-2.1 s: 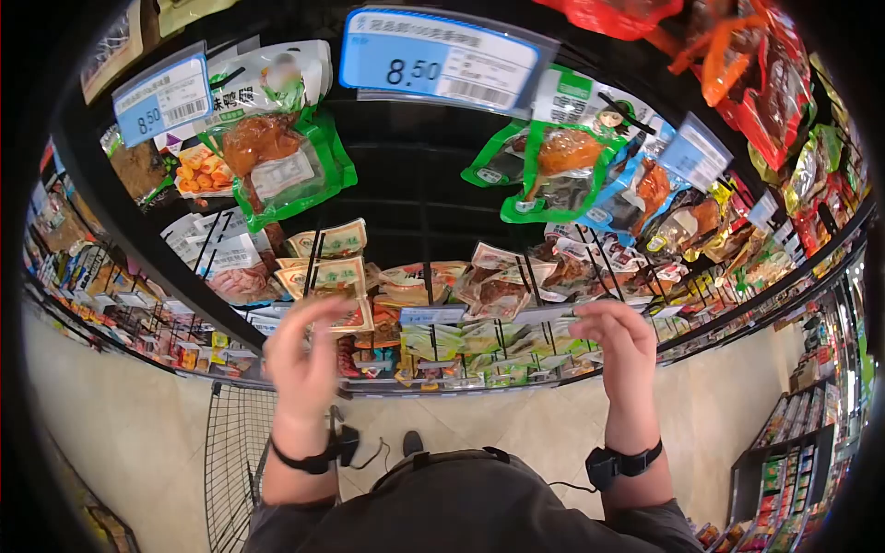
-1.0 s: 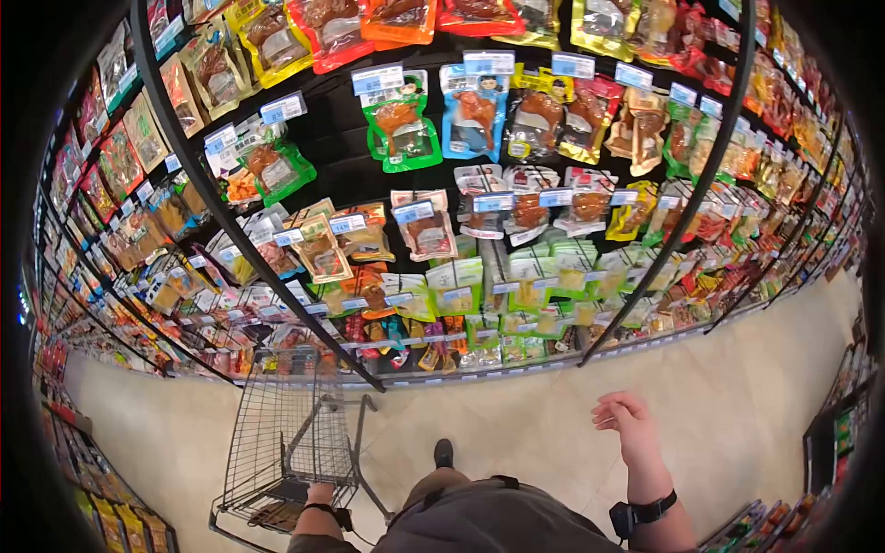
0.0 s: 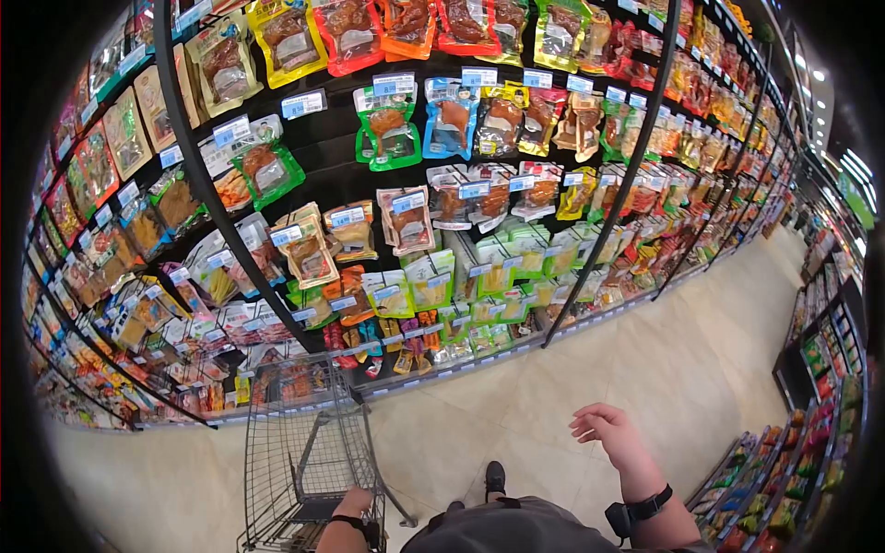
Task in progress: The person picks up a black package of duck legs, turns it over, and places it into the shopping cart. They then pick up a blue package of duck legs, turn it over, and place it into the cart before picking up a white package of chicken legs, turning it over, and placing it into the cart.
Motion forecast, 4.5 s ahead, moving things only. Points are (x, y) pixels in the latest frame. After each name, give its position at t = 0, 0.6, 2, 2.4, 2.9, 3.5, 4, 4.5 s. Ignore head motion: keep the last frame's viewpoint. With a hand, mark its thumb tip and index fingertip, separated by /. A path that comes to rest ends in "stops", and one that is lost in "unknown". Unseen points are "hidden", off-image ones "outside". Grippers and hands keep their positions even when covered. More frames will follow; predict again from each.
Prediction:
metal shopping cart: (307, 453) (317, 467) (424, 445) (434, 436) (447, 419) (479, 402) (519, 397) (547, 383)
left hand: (368, 501)/(363, 498) (384, 512)/(356, 503) (466, 473)/(471, 491) (502, 458)/(508, 473) (526, 447)/(530, 464) (535, 442)/(540, 459) (549, 448)/(535, 443) (574, 420)/(570, 434)
right hand: (590, 417)/(578, 417) (592, 455)/(580, 453) (734, 421)/(728, 420) (712, 344)/(706, 346) (662, 312)/(655, 317) (691, 305)/(683, 306) (746, 318)/(741, 317) (752, 319)/(748, 318)

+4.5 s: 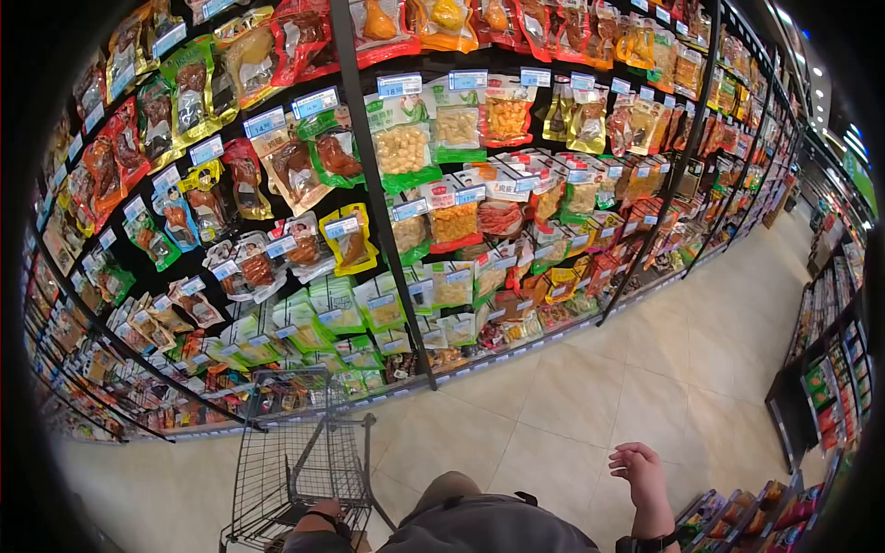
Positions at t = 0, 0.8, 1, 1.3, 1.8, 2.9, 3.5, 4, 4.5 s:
metal shopping cart: (297, 463) (312, 445) (313, 442) (325, 447) (382, 450) (362, 472) (314, 472) (281, 479) (263, 476)
left hand: (340, 504)/(339, 515) (346, 491)/(348, 509) (354, 491)/(357, 510) (374, 496)/(378, 515) (423, 501)/(416, 511) (427, 506)/(428, 519) (376, 503)/(380, 519) (340, 510)/(335, 521) (314, 507)/(314, 517)
right hand: (628, 454)/(620, 451) (559, 373)/(550, 373) (556, 375)/(547, 375) (588, 369)/(578, 369) (670, 380)/(661, 380) (664, 378)/(656, 378) (567, 363)/(556, 363) (496, 358)/(487, 361) (463, 371)/(454, 373)

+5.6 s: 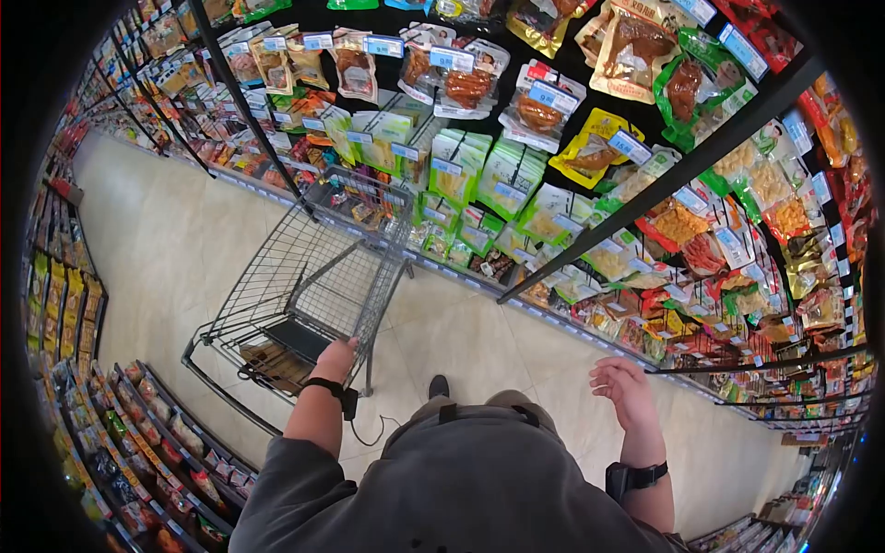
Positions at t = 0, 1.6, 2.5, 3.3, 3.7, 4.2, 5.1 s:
metal shopping cart: (307, 288) hidden (323, 304) (346, 167) stops
left hand: (354, 341)/(347, 356) (463, 302)/(449, 288) (328, 421)/(323, 421) (388, 239)/(386, 236) (544, 78)/(549, 76) (613, 55)/(605, 36) (608, 43)/(611, 36)
right hand: (610, 370)/(600, 364) (691, 446)/(688, 437) (677, 367)/(673, 362) (650, 243)/(641, 236) (652, 166)/(646, 147) (641, 100)/(648, 72) (652, 83)/(656, 72)

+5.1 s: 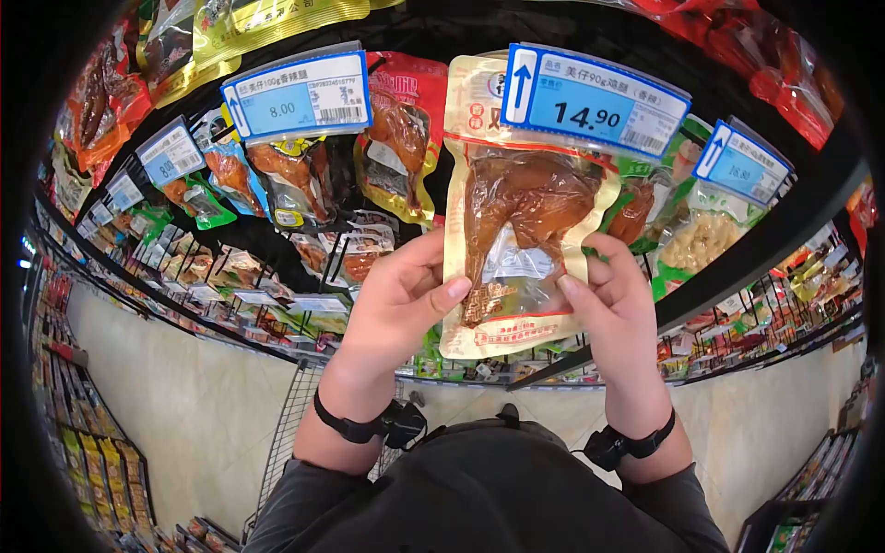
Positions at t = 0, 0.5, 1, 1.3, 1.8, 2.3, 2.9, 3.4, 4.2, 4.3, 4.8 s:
cream-white chicken leg package: (523, 210) (512, 275) (508, 309) (454, 393) (495, 481) (488, 527) outside outside outside outside (270, 547)
left hand: (470, 281)/(479, 232) (424, 367)/(449, 283) (409, 415)/(428, 319) (411, 438)/(419, 382) (472, 498)/(466, 458) (478, 546)/(457, 515) outside outside outside outside outside/(279, 546)
right hand: (569, 285)/(576, 238) (561, 345)/(579, 301) (562, 371)/(589, 320) (519, 425)/(526, 387) (530, 462)/(512, 435) (514, 503)/(495, 496) outside outside outside outside (280, 529)/(282, 531)

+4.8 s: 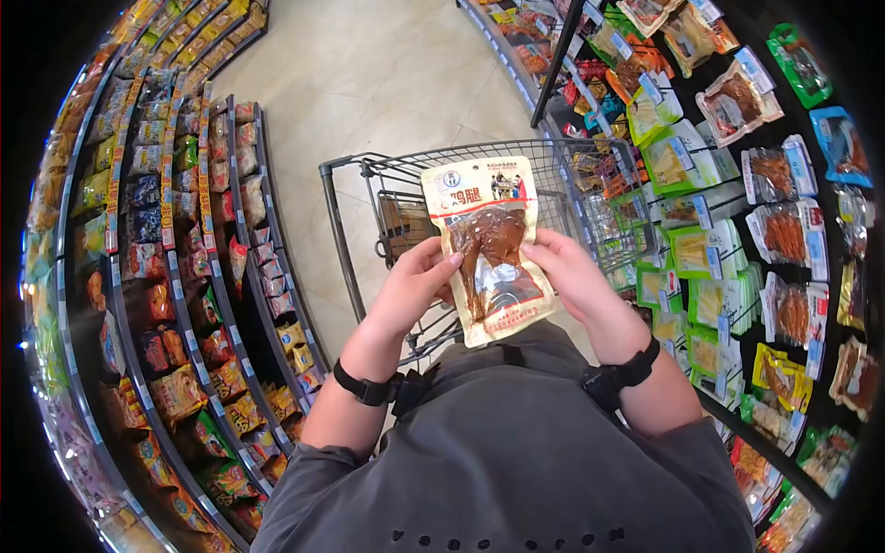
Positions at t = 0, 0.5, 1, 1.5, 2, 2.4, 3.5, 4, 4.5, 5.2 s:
cream-white chicken leg package: (489, 249) (502, 237) (483, 219) (490, 211) (503, 248) (502, 257) (496, 255) (496, 255) (496, 255) hidden
left hand: (459, 255)/(468, 250) (483, 253)/(485, 242) (489, 215)/(509, 219) (494, 209)/(512, 214) (493, 251)/(487, 250) (499, 269)/(486, 263) (467, 234)/(470, 224) (362, 272)/(367, 258) (436, 263)/(446, 251) (698, 341)/(701, 334)
right hand: (525, 246)/(510, 245) (521, 231)/(517, 227) (497, 243)/(489, 225) (504, 231)/(501, 211) (509, 242)/(507, 244) (506, 255)/(512, 253) (545, 231)/(540, 231) (605, 332)/(594, 330) (627, 416)/(619, 410) (694, 486)/(694, 477)

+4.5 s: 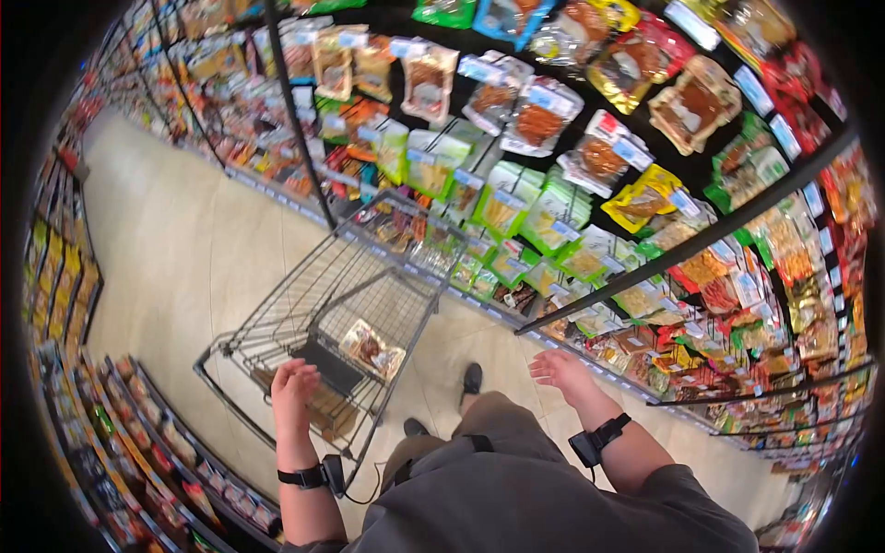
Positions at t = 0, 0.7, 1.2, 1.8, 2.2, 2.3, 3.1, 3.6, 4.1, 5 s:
cream-white chicken leg package: (696, 105) (696, 105) (696, 105) (696, 105) (691, 100) (689, 101) (697, 112) (714, 119) (728, 127) (713, 116)
left hand: (300, 374)/(301, 362) (515, 250)/(515, 244) (647, 209)/(650, 202) (676, 108)/(668, 82) (676, 106)/(671, 93) (681, 108)/(676, 96) (700, 103)/(695, 95) (715, 115)/(712, 105) (735, 117)/(729, 109) (715, 119)/(709, 105)
right hand: (547, 355)/(538, 359) (671, 335)/(663, 330) (716, 294)/(707, 272) (700, 169)/(714, 143) (691, 149)/(707, 137) (690, 149)/(708, 136) (717, 139)/(708, 127) (736, 155)/(725, 138) (758, 158)/(744, 142) (739, 153)/(728, 140)

